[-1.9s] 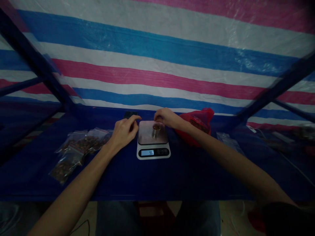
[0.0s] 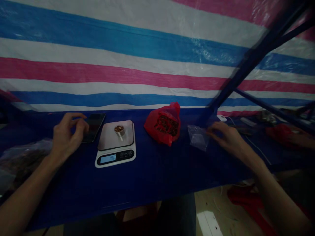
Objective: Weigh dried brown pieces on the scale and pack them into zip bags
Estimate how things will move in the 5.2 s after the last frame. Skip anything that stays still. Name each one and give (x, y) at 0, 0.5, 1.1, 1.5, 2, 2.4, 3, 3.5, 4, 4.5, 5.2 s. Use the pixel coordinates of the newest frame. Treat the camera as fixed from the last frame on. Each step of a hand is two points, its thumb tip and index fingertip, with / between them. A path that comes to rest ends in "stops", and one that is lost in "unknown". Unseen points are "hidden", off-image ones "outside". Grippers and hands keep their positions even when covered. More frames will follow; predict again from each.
small clear plastic cup: (121, 133) (121, 133) (121, 133) (122, 132) (103, 129) (103, 131) (97, 131) (139, 141) (144, 145) stops
clear zip bag: (200, 139) (111, 171) (83, 156) (99, 135) (102, 135) (101, 135) (101, 134) (67, 134) (120, 133) (130, 132) (132, 132)
portion of dried brown pieces: (119, 129) (119, 129) (119, 129) (121, 129) (95, 130) (99, 131) (93, 135) (64, 139) (118, 139) (131, 139) (132, 137)
left hand: (82, 121)/(85, 115) (115, 172)/(133, 152) (82, 155)/(90, 150) (100, 133)/(101, 130) (102, 136)/(102, 128) (100, 136)/(101, 127) (101, 136)/(102, 128) (55, 116)/(77, 114) (123, 115)/(121, 120) (130, 127)/(127, 123) (124, 124)/(124, 123)
right hand: (207, 133)/(207, 135) (116, 185)/(116, 186) (90, 169)/(69, 168) (119, 137)/(120, 128) (92, 138)/(92, 125) (94, 139)/(97, 129) (94, 134)/(79, 134) (134, 142)/(132, 137) (130, 132)/(132, 129) (130, 121)/(135, 126) (134, 122)/(133, 121)

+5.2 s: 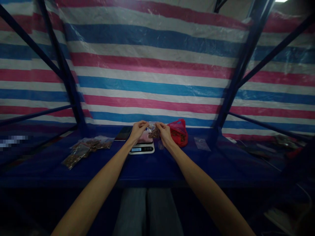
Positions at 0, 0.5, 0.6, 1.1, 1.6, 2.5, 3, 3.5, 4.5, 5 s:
clear zip bag: (153, 132) (153, 131) (152, 130) (152, 130) (153, 132) (149, 133) (100, 127) (104, 138) stops
portion of dried brown pieces: (154, 134) (153, 134) (152, 134) (151, 133) (152, 134) (149, 135) (98, 130) hidden hidden hidden
left hand: (150, 124)/(149, 125) (149, 123)/(149, 124) (149, 122)/(148, 124) (150, 123)/(150, 126) (152, 123)/(152, 126) (149, 125)/(148, 127) (104, 119)/(101, 120) (115, 117)/(116, 113) (127, 127)/(133, 121) (129, 128)/(135, 121)
right hand: (156, 123)/(154, 125) (156, 124)/(155, 125) (156, 123)/(155, 125) (154, 123)/(153, 125) (153, 124)/(154, 126) (152, 127)/(149, 130) (185, 131)/(178, 129) (184, 137)/(181, 138) (178, 137)/(177, 137) (160, 139)/(158, 138)

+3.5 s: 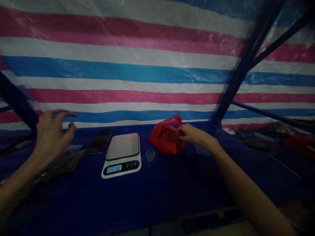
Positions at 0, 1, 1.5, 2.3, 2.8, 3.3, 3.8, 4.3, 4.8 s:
left hand: (76, 123)/(79, 117) (100, 136)/(108, 126) (103, 138)/(111, 126) (103, 138)/(108, 122) (104, 136)/(107, 122) (102, 136)/(105, 122) (104, 137)/(107, 123) stops
right hand: (180, 139)/(177, 140) (174, 140)/(172, 140) (149, 150)/(146, 150) (172, 134)/(169, 134) (176, 147)/(173, 148) (173, 135)/(170, 136) (152, 149)/(150, 152) (154, 143)/(148, 143) (185, 159)/(182, 162)

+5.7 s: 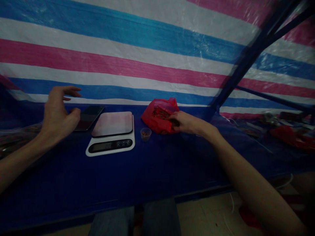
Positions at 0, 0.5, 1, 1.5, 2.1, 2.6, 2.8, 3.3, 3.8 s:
left hand: (79, 109)/(81, 89) (81, 108)/(82, 89) (82, 108)/(82, 90) (83, 110)/(86, 90) (88, 115)/(94, 95) (87, 113)/(93, 94) (86, 112)/(93, 93) (86, 113)/(93, 94) (82, 111)/(87, 93)
right hand: (173, 128)/(167, 127) (178, 124)/(168, 121) (176, 118)/(173, 120) (148, 121)/(144, 123) (143, 130)/(141, 130) (154, 138)/(152, 137) (157, 146)/(157, 142) (153, 139)/(154, 139) (140, 132)/(142, 129)

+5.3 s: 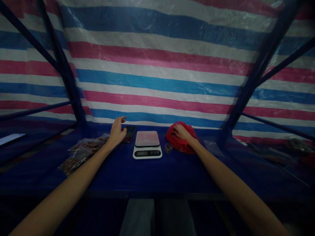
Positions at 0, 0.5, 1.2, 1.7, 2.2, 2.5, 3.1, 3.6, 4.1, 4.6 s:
left hand: (125, 129)/(127, 118) (127, 129)/(131, 120) (126, 129)/(130, 120) (127, 130)/(131, 120) (127, 130)/(131, 121) (127, 130)/(131, 121) (130, 130)/(135, 121) stops
right hand: (174, 131)/(173, 133) (179, 129)/(177, 129) (183, 130)/(179, 130) (180, 134)/(177, 134) (180, 134)/(176, 135) (179, 137)/(176, 137) (179, 131)/(176, 131) (172, 135)/(169, 135) (169, 146)/(166, 147) (168, 147)/(163, 146)

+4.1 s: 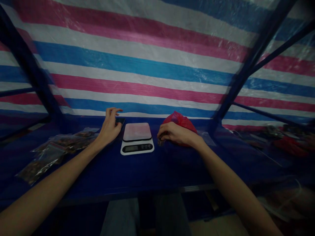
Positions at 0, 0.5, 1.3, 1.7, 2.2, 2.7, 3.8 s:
right hand: (162, 138)/(158, 140) (160, 140)/(155, 138) (163, 138)/(155, 134) (170, 124)/(164, 123) (187, 140)/(184, 136) (197, 143)/(194, 144) unknown

